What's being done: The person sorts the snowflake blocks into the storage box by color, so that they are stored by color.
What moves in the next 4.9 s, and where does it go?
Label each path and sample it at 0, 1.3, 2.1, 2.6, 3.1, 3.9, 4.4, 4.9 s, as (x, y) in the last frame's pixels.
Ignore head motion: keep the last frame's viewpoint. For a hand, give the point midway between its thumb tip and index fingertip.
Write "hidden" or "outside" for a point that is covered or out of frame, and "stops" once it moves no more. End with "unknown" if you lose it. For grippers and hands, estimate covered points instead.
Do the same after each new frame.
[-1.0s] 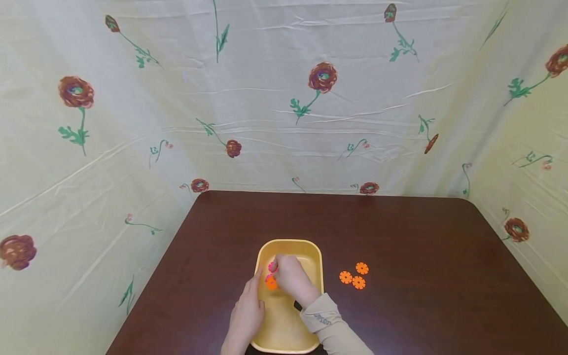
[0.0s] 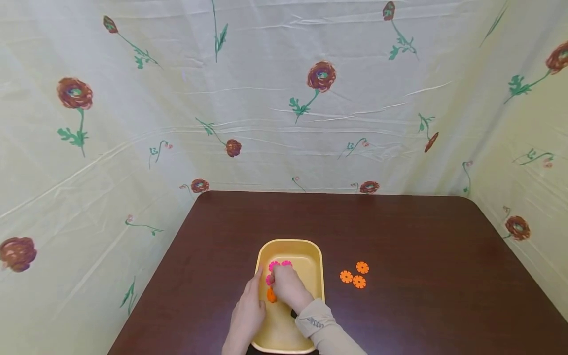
right hand: (265, 284) (273, 266) (307, 242) (317, 255) (327, 265) (333, 270) stops

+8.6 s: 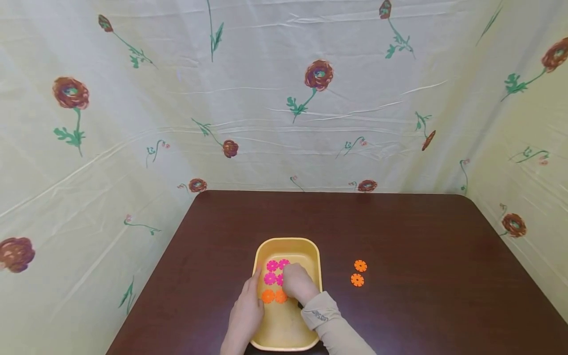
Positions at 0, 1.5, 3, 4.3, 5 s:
orange snowflake block: (358, 280) hidden (361, 281) (345, 273) (316, 269)
right hand: (279, 282) (332, 266) (350, 283) (334, 265) (305, 261)

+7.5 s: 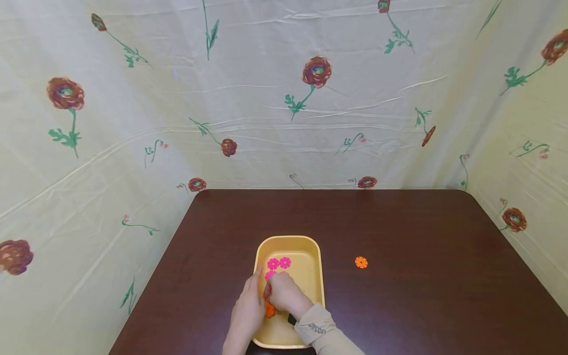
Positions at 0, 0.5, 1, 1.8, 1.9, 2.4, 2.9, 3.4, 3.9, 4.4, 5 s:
right hand: (260, 297) (259, 297) (259, 298) (274, 264) (280, 257) (314, 247) (333, 255) (343, 259) (347, 259) (346, 264) (344, 266)

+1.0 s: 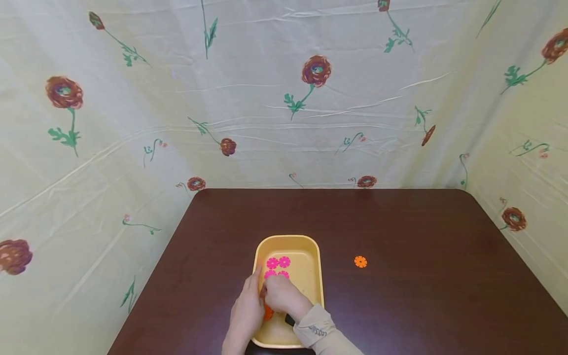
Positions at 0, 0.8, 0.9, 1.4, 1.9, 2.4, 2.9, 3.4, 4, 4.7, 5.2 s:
orange snowflake block: (360, 261) (360, 261) (360, 261) (360, 261) hidden hidden hidden hidden (356, 259) (353, 260) (339, 260)
right hand: (258, 298) (274, 263) (280, 256) (313, 246) (333, 255) (342, 258) (346, 258) (346, 263) stops

